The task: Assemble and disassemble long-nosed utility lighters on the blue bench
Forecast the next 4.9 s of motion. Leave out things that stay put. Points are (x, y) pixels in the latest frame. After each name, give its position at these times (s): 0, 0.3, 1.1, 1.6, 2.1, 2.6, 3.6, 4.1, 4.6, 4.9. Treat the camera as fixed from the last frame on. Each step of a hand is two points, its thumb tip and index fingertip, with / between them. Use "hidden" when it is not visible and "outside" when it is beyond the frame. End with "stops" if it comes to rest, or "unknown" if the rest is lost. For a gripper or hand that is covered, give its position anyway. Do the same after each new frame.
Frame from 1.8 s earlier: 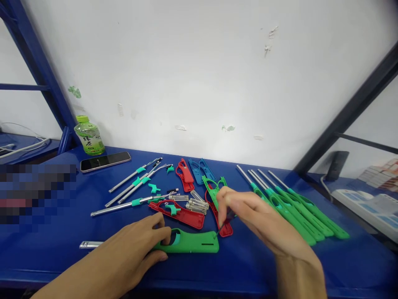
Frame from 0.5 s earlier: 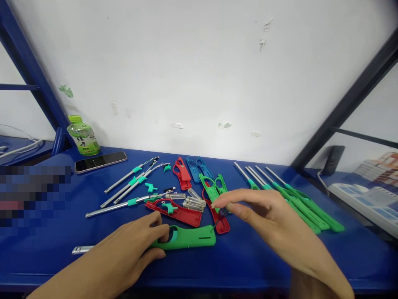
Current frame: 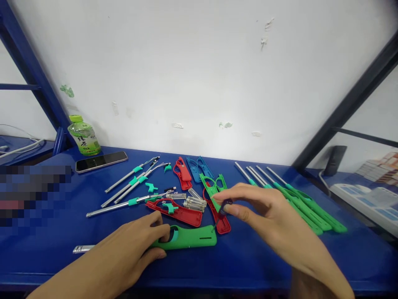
small dark-handled screwdriver: (225, 208) (226, 209) (222, 207) (223, 208) (220, 211) (220, 213) (222, 204) (222, 202) (220, 198) (224, 212)
right hand: (219, 202)/(211, 203) (215, 204)/(215, 207) (219, 197)/(211, 201) (221, 200)/(216, 204) (218, 200)/(213, 207) (215, 201)/(210, 204) (220, 193)/(210, 197) (216, 201)/(209, 202) (219, 201)/(208, 200) (215, 216)/(207, 215)

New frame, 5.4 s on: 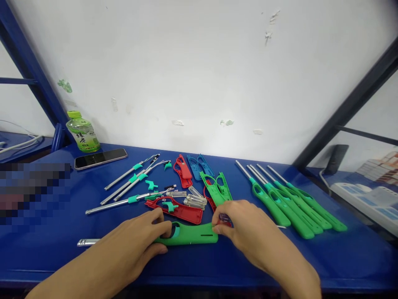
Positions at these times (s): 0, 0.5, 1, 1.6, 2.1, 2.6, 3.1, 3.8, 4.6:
green utility lighter body: (190, 234) (190, 234) (185, 237) (170, 244) (175, 251) (196, 229) (211, 231) (219, 236) (217, 224)
small dark-handled screwdriver: (226, 219) (225, 217) (224, 219) hidden hidden (248, 237) (251, 224) (266, 228) (265, 227)
left hand: (163, 242)/(165, 246) (159, 246)/(167, 243) (147, 249)/(164, 245) (132, 245)/(147, 248) (140, 251)/(154, 253) (158, 230)/(173, 229) (179, 250)/(183, 225) (180, 261)/(176, 256) (158, 227)/(165, 225)
right hand: (218, 228)/(215, 231) (219, 221)/(215, 229) (212, 225)/(212, 231) (192, 192)/(191, 201) (174, 185)/(178, 180) (208, 227)/(213, 232) (209, 216)/(220, 235) (219, 240)/(218, 232) (225, 231)/(224, 221)

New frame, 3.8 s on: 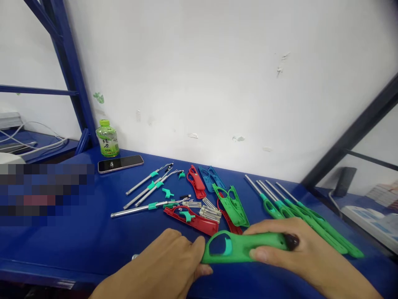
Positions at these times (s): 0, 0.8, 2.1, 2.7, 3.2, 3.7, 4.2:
green utility lighter body: (243, 248) (236, 236) (208, 263) (210, 262) (212, 256) (216, 263) (215, 261)
small dark-handled screwdriver: (291, 242) (287, 242) hidden (255, 289) (256, 286) (278, 287) (292, 270)
green lighter casing half: hidden hidden hidden hidden hidden (235, 243) (270, 237)
left hand: (205, 270)/(199, 265) (181, 234)/(186, 234) unknown
right hand: (245, 251)/(241, 244) (247, 243)/(244, 233) (225, 267)/(215, 248) (228, 265)/(216, 249) (235, 259)/(222, 245) (254, 257)/(246, 240) (273, 245)/(275, 242)

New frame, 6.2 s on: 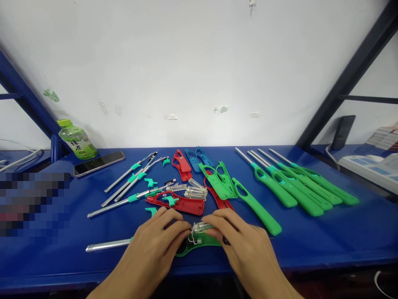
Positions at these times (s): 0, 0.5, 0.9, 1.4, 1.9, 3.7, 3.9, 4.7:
green utility lighter body: (204, 239) (203, 233) (200, 234) stops
small dark-handled screwdriver: (226, 240) (216, 231) (208, 224) (198, 215) hidden hidden hidden hidden
clear fuel tank: (203, 226) (215, 217) (202, 225) (173, 208) (175, 175) (171, 176) stops
metal nozzle tube with teal collar: (121, 243) (116, 248) (112, 249) (112, 249) (112, 249) hidden (117, 234) (109, 226)
left hand: (186, 227)/(193, 233) (183, 226)/(190, 233) (192, 231)/(195, 226) (156, 206)/(165, 214) (133, 186)/(139, 194) unknown
right hand: (211, 227)/(204, 221) (230, 219)/(217, 214) (220, 226)/(203, 220) (183, 205)/(172, 206) (171, 173)/(175, 172) (203, 235)/(204, 227) (205, 231)/(204, 227) (209, 236)/(203, 226)

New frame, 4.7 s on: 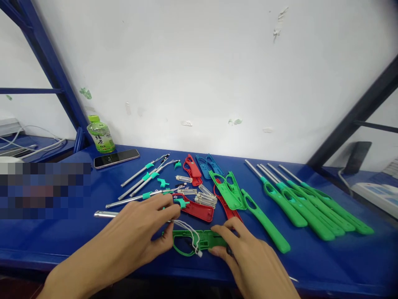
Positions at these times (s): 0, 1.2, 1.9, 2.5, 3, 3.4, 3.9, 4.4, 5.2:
green utility lighter body: (203, 241) (252, 193) stops
metal nozzle tube with teal collar: (134, 218) (144, 168) (144, 169) (140, 171) (140, 171) (140, 171) (141, 171) (140, 159) (131, 165)
metal nozzle tube with teal collar: (145, 196) (145, 196) (145, 196) (146, 195) (128, 158) (119, 163) hidden hidden hidden
left hand: (167, 220)/(173, 227) (161, 164)/(157, 160) (158, 169)/(154, 166) (147, 195)/(147, 196) (133, 159)/(131, 160) (138, 169)/(135, 164) (152, 172)/(149, 168) (146, 159)/(142, 157) (137, 168)/(135, 163)
right hand: (217, 243)/(211, 232) (255, 190)/(261, 201) (263, 194)/(262, 200) stops

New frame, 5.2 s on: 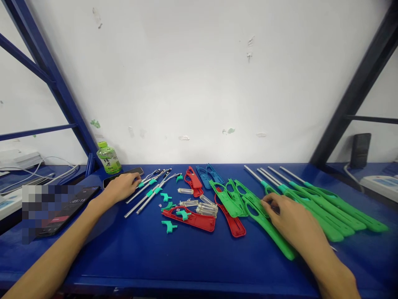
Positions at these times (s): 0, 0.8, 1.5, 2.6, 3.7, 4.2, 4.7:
green utility lighter body: (252, 199) (245, 186) (238, 178) stops
small dark-handled screwdriver: (274, 207) hidden hidden hidden hidden (260, 234) (224, 226)
green lighter casing half: (268, 227) (249, 208) (239, 193) stops
green utility lighter: (278, 199) (278, 199) (283, 204) (278, 198) (197, 242) (195, 242) (192, 242)
red lighter casing half: (197, 220) (197, 220) (197, 220) (207, 210) (197, 204) stops
left hand: (143, 185)/(141, 180) (159, 177)/(161, 178) (161, 181)/(164, 185) (203, 213)/(215, 198) (178, 253)/(194, 229) (170, 240)/(195, 228) (191, 281)/(184, 215)
right hand: (264, 201)/(263, 205) (240, 202)/(246, 199) (276, 186)/(283, 193) (284, 204)/(291, 212) (246, 233)/(236, 200) (281, 233)/(277, 183) (232, 226)/(227, 185)

